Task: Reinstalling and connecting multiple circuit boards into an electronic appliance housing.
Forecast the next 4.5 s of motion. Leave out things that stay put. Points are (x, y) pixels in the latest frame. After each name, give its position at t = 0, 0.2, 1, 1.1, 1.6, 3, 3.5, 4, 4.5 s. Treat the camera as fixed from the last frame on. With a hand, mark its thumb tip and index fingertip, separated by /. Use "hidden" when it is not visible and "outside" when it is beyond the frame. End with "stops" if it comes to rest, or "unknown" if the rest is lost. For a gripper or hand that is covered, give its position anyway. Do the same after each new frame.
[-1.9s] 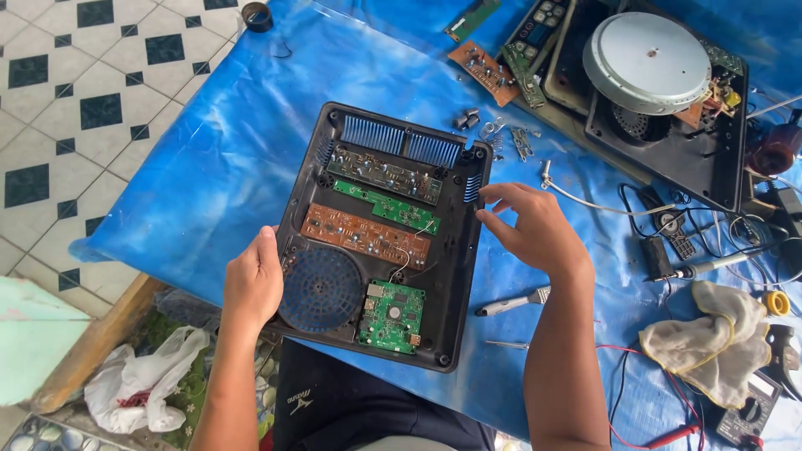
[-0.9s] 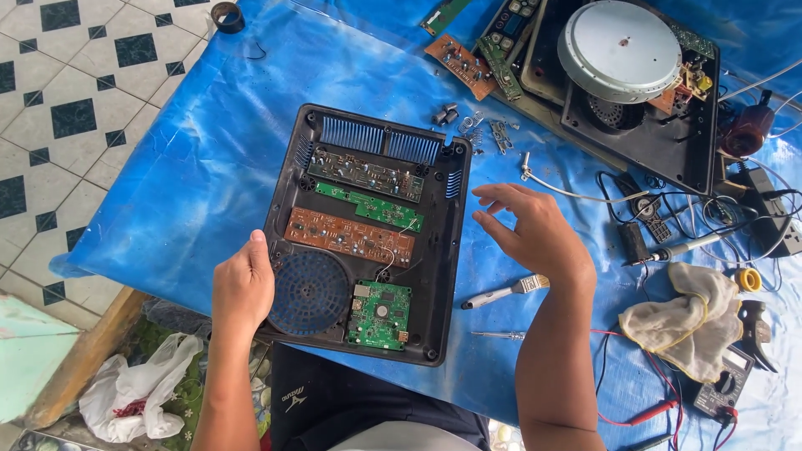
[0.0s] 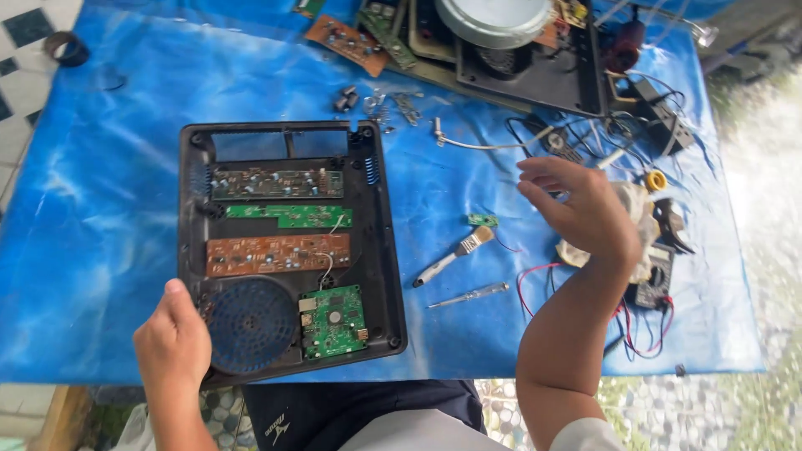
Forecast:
small black rectangular module with thin wire: (551, 178) (551, 178) (551, 178) (550, 173) (693, 114) (367, 227) (362, 227) (365, 219) (365, 217)
left hand: (169, 284)/(196, 311) (171, 281)/(196, 308) (171, 277)/(191, 321) (172, 275)/(194, 308) (171, 286)/(154, 271) (389, 352)/(395, 351) (362, 360)/(371, 358) (350, 362)/(362, 368) (344, 365)/(356, 369)
right hand: (521, 187)/(516, 170) (497, 229)/(494, 212) (549, 192)/(565, 170) (539, 180)/(560, 159) (678, 125)/(682, 115) (359, 218)/(359, 205) (358, 247)/(351, 206) (361, 246)/(355, 194) (362, 242)/(355, 193)

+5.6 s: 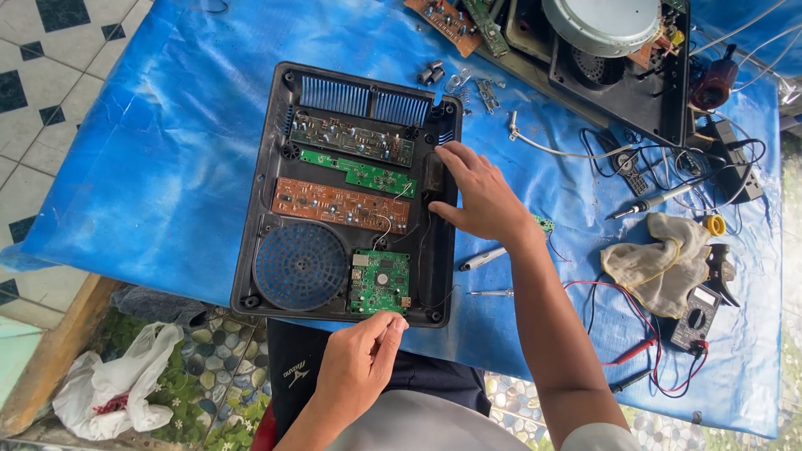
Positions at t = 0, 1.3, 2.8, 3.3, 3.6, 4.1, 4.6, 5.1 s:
left hand: (400, 324)/(404, 334) (396, 319)/(399, 328) (394, 315)/(398, 322) (388, 317)/(393, 322) stops
right hand: (431, 204)/(436, 148) (425, 212)/(425, 185) (424, 191)/(433, 157) (420, 190)/(433, 157) (420, 190)/(434, 157) (420, 192)/(430, 156) (419, 196)/(428, 158) (427, 195)/(432, 165)

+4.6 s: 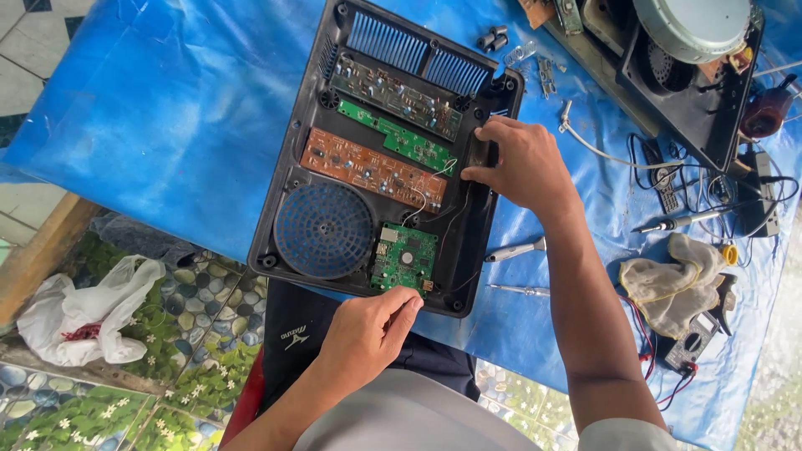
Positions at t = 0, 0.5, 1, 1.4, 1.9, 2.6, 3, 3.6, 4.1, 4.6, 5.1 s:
left hand: (415, 305)/(415, 308) (414, 304)/(413, 308) (414, 307)/(413, 310) (416, 306)/(416, 307) (414, 306)/(414, 309) (413, 305)/(413, 309) (412, 307)/(413, 310) (413, 309)/(414, 311) (456, 294)/(456, 246) (468, 254)/(474, 236) (458, 246)/(450, 261)
right hand: (460, 178)/(478, 138) (471, 179)/(482, 147) (479, 195)/(480, 175) (475, 200)/(482, 193) (475, 190)/(478, 189) (466, 199)/(465, 199) (452, 212)/(454, 215) (491, 186)/(494, 148) (477, 177)/(481, 135) (476, 171)/(486, 137) (479, 163)/(484, 135)

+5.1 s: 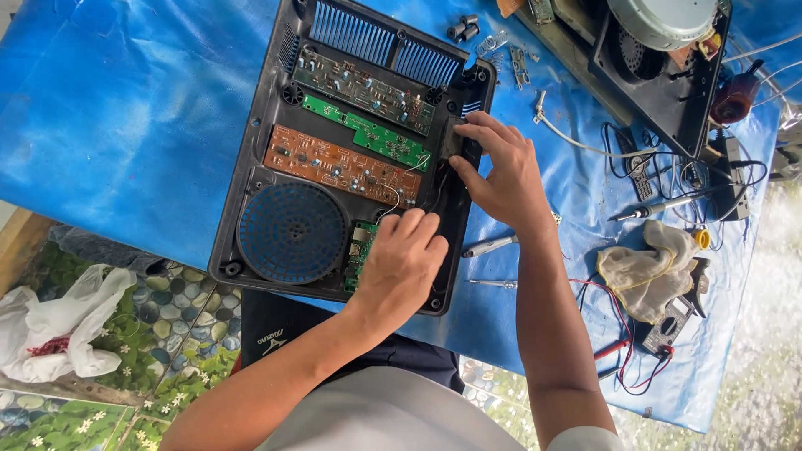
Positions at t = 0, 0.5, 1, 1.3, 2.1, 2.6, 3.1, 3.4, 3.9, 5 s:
left hand: (435, 244)/(428, 259) (421, 234)/(420, 239) (420, 237)/(418, 246) (418, 251)/(419, 258) (419, 267)/(421, 279) (423, 287)/(420, 299) (423, 288)/(421, 298) (424, 288)/(424, 283) (430, 277)/(419, 282) (339, 211)/(333, 208)
right hand: (453, 158)/(457, 128) (453, 169)/(463, 153) (455, 173)/(457, 174) (500, 172)/(516, 163) (449, 167)/(458, 132) (450, 172)/(448, 143) (446, 190)/(446, 153) (439, 201)/(442, 159) (433, 207)/(433, 175) (429, 209)/(436, 178)

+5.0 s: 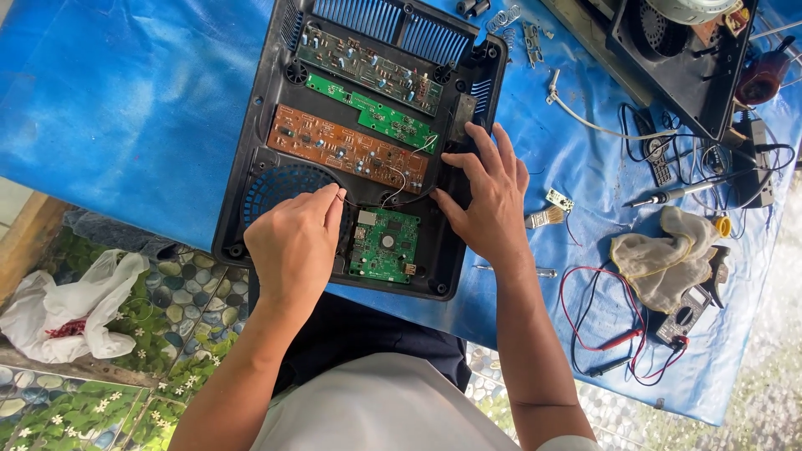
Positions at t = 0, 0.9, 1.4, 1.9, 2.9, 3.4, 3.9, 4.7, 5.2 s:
left hand: (343, 194)/(337, 191) (339, 225)/(341, 219) (355, 203)/(361, 200) (364, 180)/(375, 176) (344, 177)/(345, 175) (340, 199)/(338, 195) (335, 221)/(344, 218) (289, 214)/(298, 201) (260, 213)/(263, 206)
right hand: (436, 193)/(443, 161) (413, 209)/(424, 189) (395, 204)/(400, 202) (398, 203)/(402, 203) (397, 203)/(401, 204) (400, 204)/(399, 204) (384, 218)/(378, 208) (350, 222)/(345, 211) (337, 219)/(328, 214)

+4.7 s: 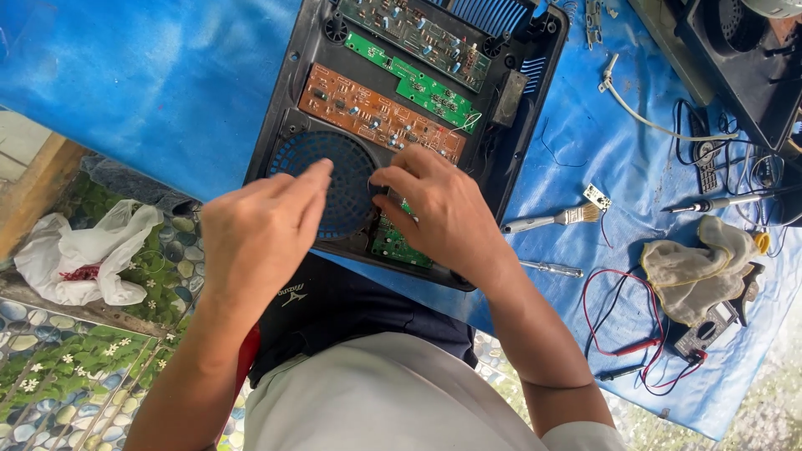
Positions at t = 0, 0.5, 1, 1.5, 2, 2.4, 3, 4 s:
left hand: (317, 182)/(328, 170) (287, 179)/(291, 171) (286, 177)/(289, 174) (288, 175)/(290, 175) (289, 175)/(292, 173) (290, 175)/(293, 173) (292, 173)/(294, 171) (285, 178)/(294, 175)
right hand: (380, 198)/(376, 185) (365, 193)/(357, 186) (365, 197)/(357, 188) (367, 208)/(361, 199) (366, 203)/(368, 200) (363, 203)/(366, 199) (367, 205)/(364, 200) (395, 194)/(395, 181)

